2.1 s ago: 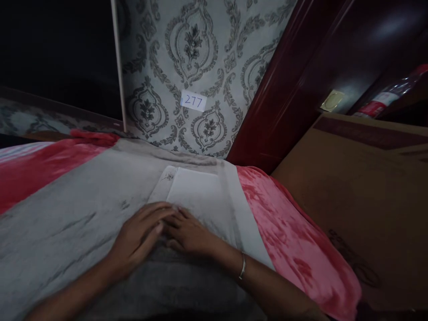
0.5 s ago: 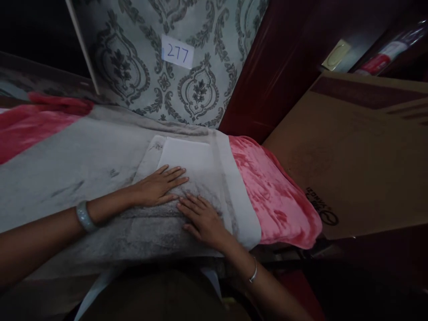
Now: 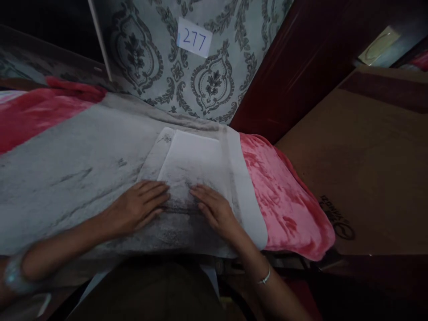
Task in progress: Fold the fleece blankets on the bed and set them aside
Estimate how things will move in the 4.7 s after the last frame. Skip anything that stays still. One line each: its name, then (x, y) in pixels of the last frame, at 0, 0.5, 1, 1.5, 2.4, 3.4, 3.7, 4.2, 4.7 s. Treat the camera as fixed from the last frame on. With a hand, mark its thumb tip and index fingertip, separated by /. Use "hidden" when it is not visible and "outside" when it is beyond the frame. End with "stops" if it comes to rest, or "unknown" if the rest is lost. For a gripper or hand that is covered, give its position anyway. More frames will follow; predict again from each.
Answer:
left hand: (161, 208)/(173, 196) (156, 217)/(171, 205) (153, 216)/(166, 207) (183, 214)/(194, 205) (180, 213)/(193, 204) (188, 151)/(188, 140) (187, 146)/(184, 136) (176, 174)/(186, 162) (173, 179)/(181, 165)
right hand: (195, 204)/(183, 189) (168, 193)/(157, 177) (192, 160)/(188, 149) (192, 177)/(186, 162) (192, 161)/(191, 148) (170, 202)/(158, 186) (170, 201)/(158, 186) (160, 223)/(150, 198) (155, 219)/(148, 198)

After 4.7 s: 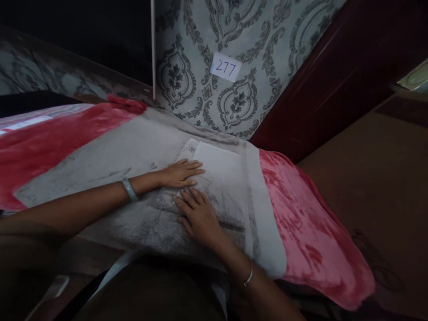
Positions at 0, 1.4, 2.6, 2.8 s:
left hand: (195, 184)/(203, 173) (166, 179)/(184, 175) (171, 193)/(187, 181) (173, 191)/(188, 181)
right hand: (178, 220)/(173, 199) (246, 212)/(237, 192) (236, 209)/(234, 190) (235, 209)/(234, 191)

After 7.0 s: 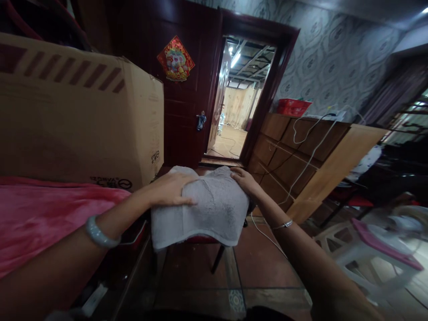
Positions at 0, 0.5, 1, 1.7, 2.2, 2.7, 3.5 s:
small folded gray fleece blanket: (201, 205) (198, 207) (195, 207) (191, 215) (205, 223) (205, 223) hidden
left hand: (195, 196)/(199, 175) (192, 207)/(193, 183) (192, 206)/(193, 183) (170, 208)/(176, 180) (63, 268)/(71, 228) unknown
right hand: (231, 173)/(229, 168) (210, 210)/(208, 181) (207, 208)/(209, 180) (206, 215)/(206, 178) (148, 253)/(135, 228) unknown

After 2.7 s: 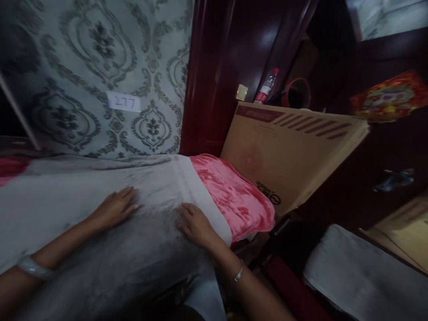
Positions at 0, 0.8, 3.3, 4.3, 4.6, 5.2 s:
large gray fleece blanket: (120, 218) (120, 218) (95, 250) (107, 222) stops
left hand: (135, 205)/(137, 192) (96, 220)/(91, 207) outside (82, 205)/(76, 197) (71, 201)/(55, 199) (47, 199)/(26, 206)
right hand: (177, 226)/(176, 209) (161, 223)/(158, 209) (149, 205)/(148, 196) (145, 202)/(144, 193) (148, 200)/(149, 192) (183, 185)/(186, 180)

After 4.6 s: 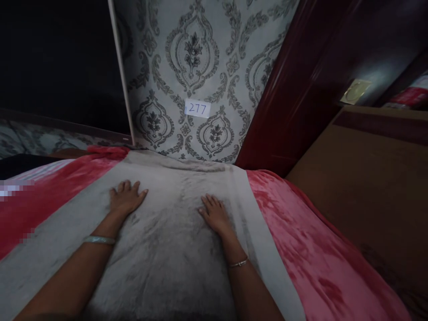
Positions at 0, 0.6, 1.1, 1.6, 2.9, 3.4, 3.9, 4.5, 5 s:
left hand: (144, 190)/(136, 183) (131, 185)/(121, 184) (202, 195)/(200, 186) (222, 204)/(215, 192) (190, 188)/(191, 179) (127, 177)/(127, 171) (103, 196)/(100, 190) (144, 227)/(145, 210) (86, 227)/(84, 212)
right hand: (199, 209)/(201, 198) (237, 202)/(241, 195) (238, 199)/(238, 191) (239, 200)/(238, 192) (238, 200)/(238, 194) (238, 200)/(237, 193) (239, 201)/(239, 194) (218, 221)/(219, 208) (219, 235)/(219, 218)

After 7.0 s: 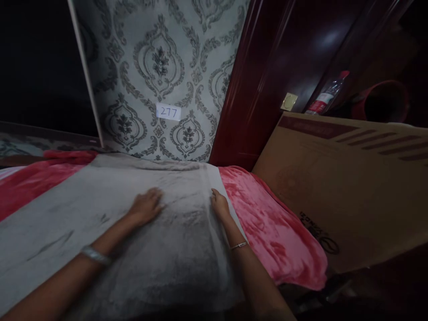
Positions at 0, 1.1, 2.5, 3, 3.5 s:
large gray fleece blanket: (137, 223) (137, 223) (134, 226) (128, 227) (136, 229)
left hand: (176, 205)/(175, 192) (87, 186)/(83, 182) (31, 201)/(26, 203) unknown
right hand: (213, 198)/(211, 190) (207, 202)/(206, 195) (218, 201)/(220, 195) (228, 201)/(230, 195) (225, 200)/(225, 189)

